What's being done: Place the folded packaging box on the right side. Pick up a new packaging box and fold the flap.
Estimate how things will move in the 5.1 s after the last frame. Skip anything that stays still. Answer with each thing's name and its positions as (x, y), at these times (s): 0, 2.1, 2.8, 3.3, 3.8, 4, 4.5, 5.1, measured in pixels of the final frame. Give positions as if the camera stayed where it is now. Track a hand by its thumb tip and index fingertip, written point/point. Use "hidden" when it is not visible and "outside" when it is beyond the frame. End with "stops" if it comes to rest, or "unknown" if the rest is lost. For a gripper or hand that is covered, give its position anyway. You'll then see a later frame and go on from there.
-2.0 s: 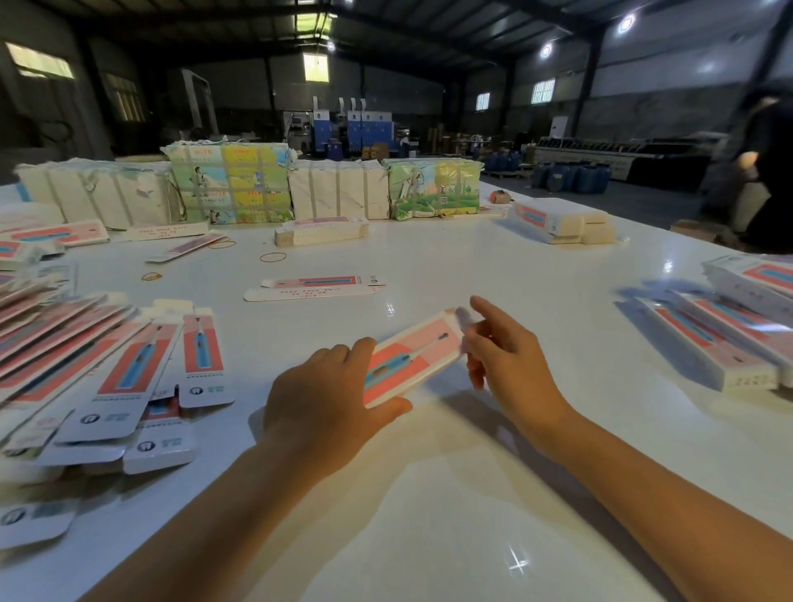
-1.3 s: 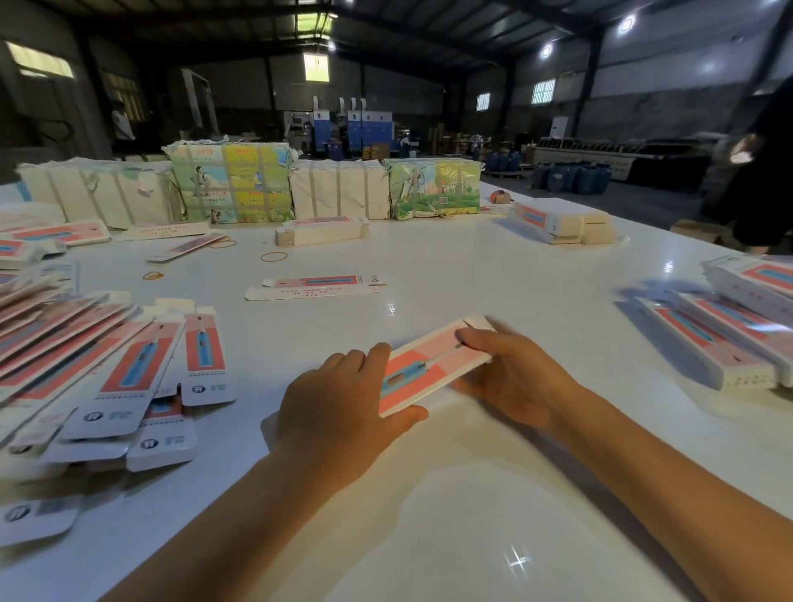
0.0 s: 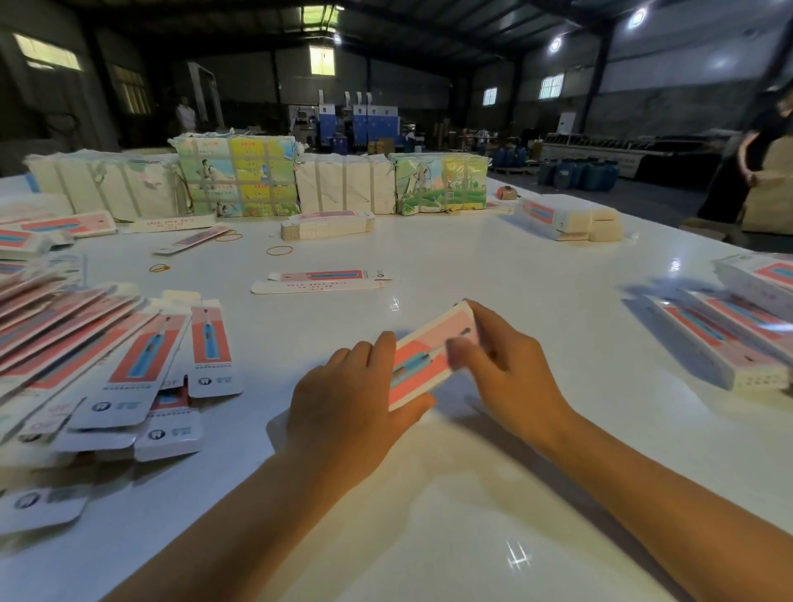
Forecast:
pink and white toothbrush box: (414, 361) (747, 261) stops
pink and white toothbrush box: hidden hidden hidden hidden hidden (406, 330) (441, 356) (417, 352)
left hand: (436, 396)/(394, 326) (430, 418)/(432, 414) unknown
right hand: (453, 327)/(442, 321) (516, 329)/(505, 333) unknown

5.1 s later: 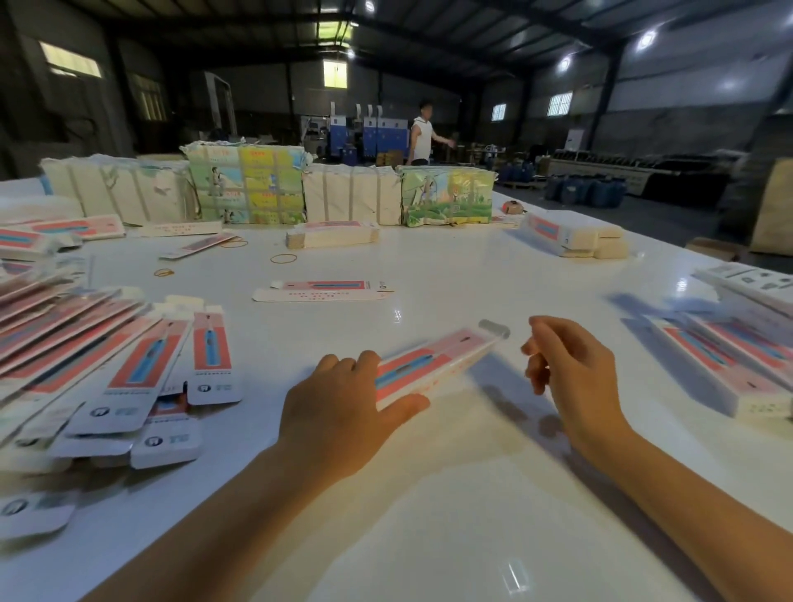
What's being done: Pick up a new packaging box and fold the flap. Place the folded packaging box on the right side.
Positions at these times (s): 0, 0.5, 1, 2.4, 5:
pink and white toothbrush box: (415, 367) (417, 380) (420, 392) (434, 389) hidden
left hand: (424, 405)/(381, 363) (433, 416)/(379, 370) (436, 428)/(392, 370) (453, 428)/(408, 376) unknown
right hand: (536, 327)/(525, 330) (494, 355)/(493, 323) (492, 365)/(480, 372) (498, 356)/(476, 369) unknown

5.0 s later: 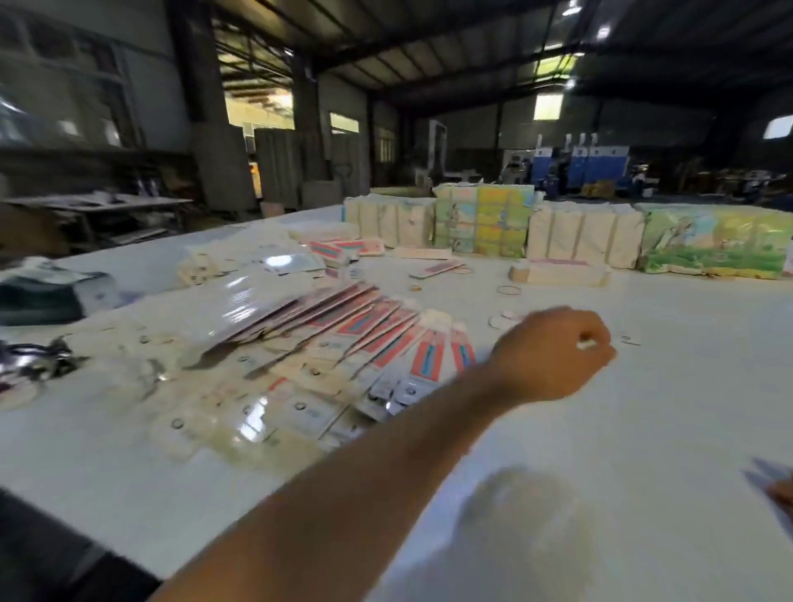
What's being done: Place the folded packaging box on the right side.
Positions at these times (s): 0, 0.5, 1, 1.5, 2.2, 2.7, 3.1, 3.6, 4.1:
pink and white toothbrush box: hidden hidden hidden (670, 470) (692, 450) (694, 469) (697, 464) (666, 475) (714, 473)

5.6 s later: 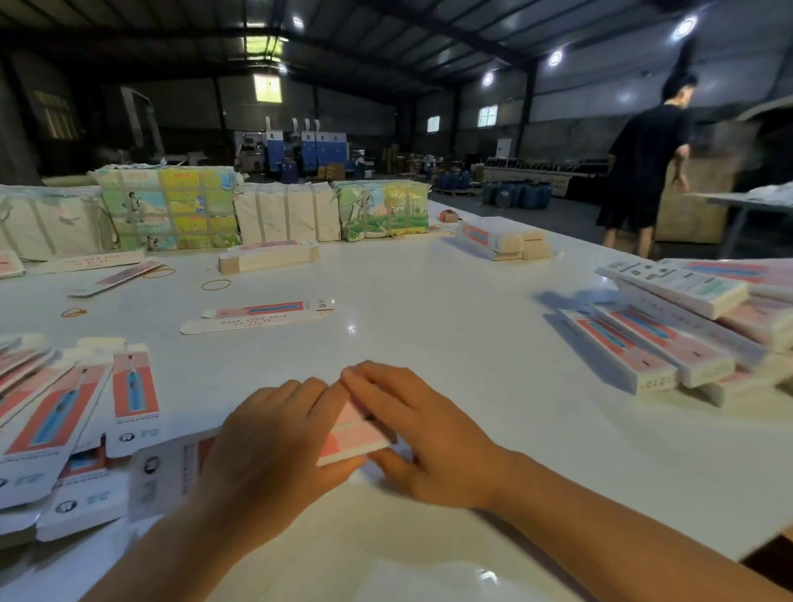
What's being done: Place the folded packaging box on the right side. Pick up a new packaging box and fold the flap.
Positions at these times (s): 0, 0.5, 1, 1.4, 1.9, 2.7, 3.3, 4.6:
pink and white toothbrush box: (310, 441) (717, 185) outside hidden hidden hidden hidden hidden
right hand: (366, 440)/(350, 365) (739, 213)/(746, 189) (707, 198)/(695, 169) (401, 395)/(403, 404) unknown

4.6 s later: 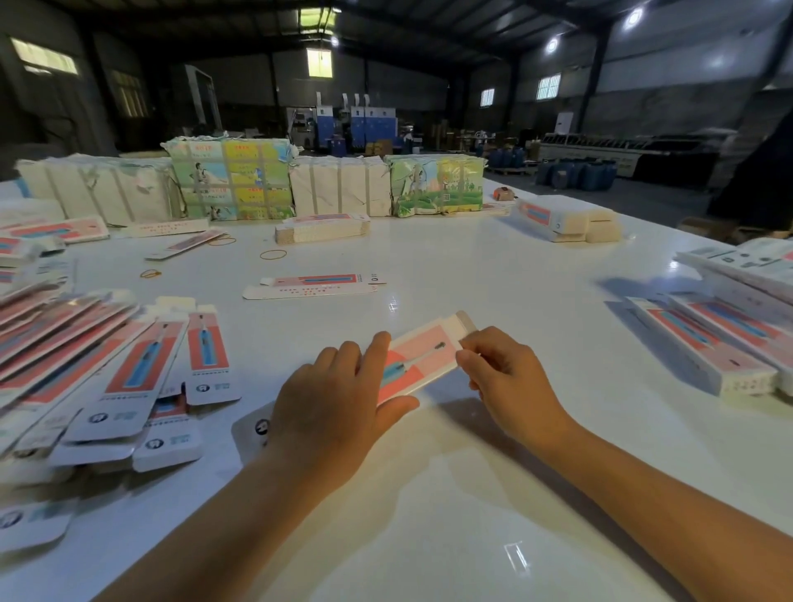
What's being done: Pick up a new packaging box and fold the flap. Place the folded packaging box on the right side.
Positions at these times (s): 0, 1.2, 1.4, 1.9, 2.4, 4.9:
pink and white toothbrush box: (390, 371) (392, 376) (393, 377) (394, 374) (372, 362) hidden
left hand: (411, 399)/(372, 348) (424, 402)/(386, 346) (423, 407)/(383, 346) (430, 393)/(386, 343) (403, 379)/(363, 333) unknown
right hand: (460, 350)/(452, 360) (465, 325)/(429, 327) (471, 323)/(440, 317) (431, 363)/(431, 312) (433, 372)/(426, 319) unknown

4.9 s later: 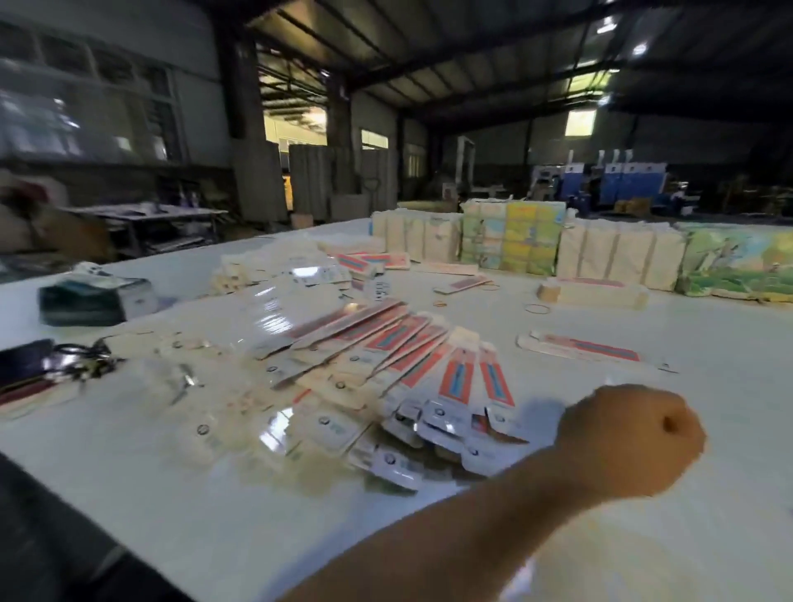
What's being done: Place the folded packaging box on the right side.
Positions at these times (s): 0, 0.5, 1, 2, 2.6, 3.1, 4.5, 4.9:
pink and white toothbrush box: (337, 328) hidden hidden (751, 521) (746, 487) (741, 506) (745, 537) (747, 529)

